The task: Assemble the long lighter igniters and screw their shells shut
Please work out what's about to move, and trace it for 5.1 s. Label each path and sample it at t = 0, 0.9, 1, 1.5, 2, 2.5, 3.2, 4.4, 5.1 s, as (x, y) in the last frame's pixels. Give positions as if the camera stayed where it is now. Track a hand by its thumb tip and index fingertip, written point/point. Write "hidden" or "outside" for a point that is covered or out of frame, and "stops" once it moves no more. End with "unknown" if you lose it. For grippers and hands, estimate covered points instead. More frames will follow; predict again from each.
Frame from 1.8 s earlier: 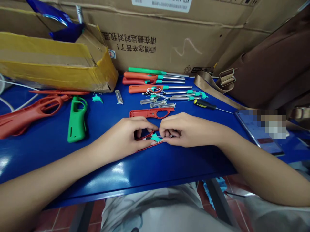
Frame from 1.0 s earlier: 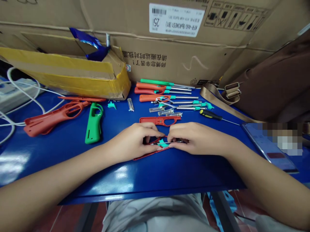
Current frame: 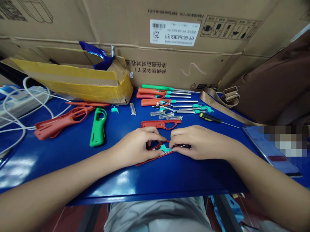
red lighter body with teal trigger and metal barrel: (161, 150) (160, 152) (160, 152) (160, 152) (155, 153) (162, 147) (161, 145) (165, 147) (165, 147)
small clear gas tank: (133, 109) (133, 109) (133, 109) (133, 109) (133, 109) (131, 113) (150, 122) (160, 140) (161, 139)
left hand: (162, 154)/(168, 145) (161, 154)/(168, 145) (161, 155)/(168, 144) (164, 154)/(168, 145) (149, 137)/(157, 133) (126, 112)/(133, 112) (152, 125)/(152, 127) (167, 148)/(165, 143) (168, 141)/(166, 142)
right hand: (176, 150)/(172, 153) (174, 151)/(171, 154) (174, 150)/(171, 154) (173, 150)/(171, 154) (174, 150)/(174, 154) (182, 147)/(181, 150) (177, 146)/(177, 148) (164, 139)/(171, 141) (165, 138)/(170, 140)

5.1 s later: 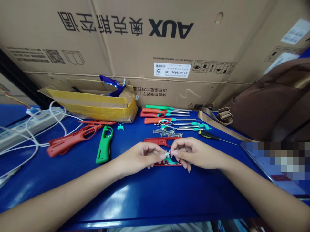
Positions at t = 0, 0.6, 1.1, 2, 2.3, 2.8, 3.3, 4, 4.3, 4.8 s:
left hand: (170, 157)/(169, 158) (170, 159)/(168, 158) (170, 159)/(168, 159) (168, 161)/(169, 162) (168, 161)/(169, 160) (169, 160)/(170, 159) (169, 156)/(170, 154) stops

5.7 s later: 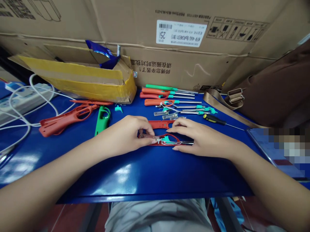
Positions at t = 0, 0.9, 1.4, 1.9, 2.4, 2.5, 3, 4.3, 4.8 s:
red lighter body with teal trigger and metal barrel: (164, 141) (163, 141) (159, 140) (159, 140) (167, 139) (168, 139) (169, 142) stops
left hand: (156, 141)/(155, 139) (153, 143)/(154, 141) (153, 144)/(154, 138) (154, 144)/(158, 139) (163, 143)/(164, 141) (164, 143)/(164, 143) (166, 145)/(165, 146) (166, 147)/(168, 148) (167, 146)/(167, 148)
right hand: (175, 149)/(167, 134) (176, 146)/(166, 135) (172, 165)/(157, 143) (173, 159)/(159, 140) (186, 141)/(185, 143) (186, 141)/(185, 144) (189, 141)/(193, 152) (178, 144)/(178, 149) (181, 143)/(181, 150)

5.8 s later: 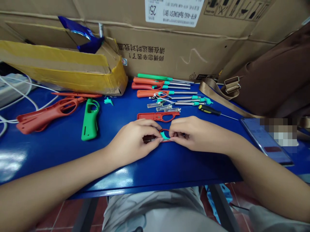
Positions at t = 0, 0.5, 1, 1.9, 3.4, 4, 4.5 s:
red lighter body with teal trigger and metal barrel: (164, 136) (163, 137) (163, 136) (163, 135) (160, 135) (161, 129) (160, 130)
red lighter shell cover half: (158, 117) (158, 117) (158, 117) (158, 117) (165, 111) (168, 109) (164, 119)
left hand: (161, 139)/(163, 142) (160, 142)/(162, 145) (161, 141)/(163, 142) (160, 139)/(161, 143) (155, 138)/(161, 132) (153, 130)/(162, 122) (150, 126)/(155, 118)
right hand: (174, 137)/(174, 142) (171, 138)/(175, 142) (172, 138)/(175, 142) (172, 138)/(173, 142) (178, 116)/(180, 116) (184, 109)/(171, 104) (170, 128)/(165, 117)

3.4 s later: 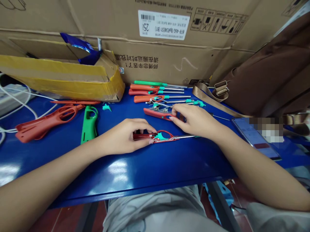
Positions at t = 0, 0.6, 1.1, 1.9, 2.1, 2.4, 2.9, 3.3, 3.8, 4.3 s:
red lighter body with teal trigger and metal barrel: (157, 137) (158, 131) (157, 133) (155, 134) (155, 133) (154, 134) (154, 133) (155, 132) (154, 131) (157, 132)
red lighter shell cover half: (161, 115) (164, 112) (160, 122) (155, 130) (155, 129) (154, 130) (154, 130) (155, 129) (154, 128) (157, 129)
left hand: (152, 141)/(158, 135) (150, 133)/(158, 125) (147, 129)/(152, 121) (143, 135)/(148, 129) (144, 135)/(147, 128) (144, 136)/(147, 129) (144, 136)/(147, 129) (145, 136)/(148, 129) (149, 134)/(148, 133) (153, 137)/(150, 135)
right hand: (173, 119)/(175, 119) (178, 112)/(166, 108) (166, 130)/(161, 120) (166, 137)/(159, 128) (166, 135)/(158, 127) (166, 135)/(158, 127) (165, 135)/(158, 126) (165, 135)/(158, 127) (162, 133)/(160, 132) (161, 135)/(162, 133)

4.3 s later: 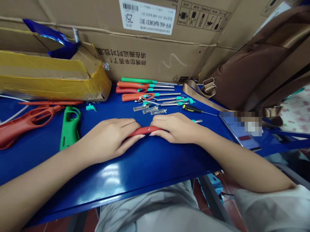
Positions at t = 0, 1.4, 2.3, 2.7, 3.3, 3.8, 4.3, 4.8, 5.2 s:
red lighter body with teal trigger and metal barrel: (146, 131) (148, 130) (132, 118) (135, 125) (138, 130) (138, 131) (138, 135) (143, 131) (152, 128)
red lighter shell cover half: (146, 129) (148, 127) (131, 116) (134, 123) (136, 128) (136, 130) (136, 133) (141, 129) (149, 128)
left hand: (143, 138)/(139, 135) (139, 139)/(136, 130) (125, 124)/(116, 125) (132, 130)/(122, 133) (142, 135)/(130, 144) (143, 137)/(136, 148) (142, 142)/(126, 149) (142, 138)/(134, 142) (140, 136)/(145, 128)
right hand: (151, 135)/(153, 133) (164, 129)/(168, 132) (171, 116)/(173, 115) (166, 122)/(170, 123) (162, 125)/(161, 125) (159, 125)/(158, 125) (158, 130)/(162, 133) (165, 127)/(168, 127) (175, 123)/(179, 123)

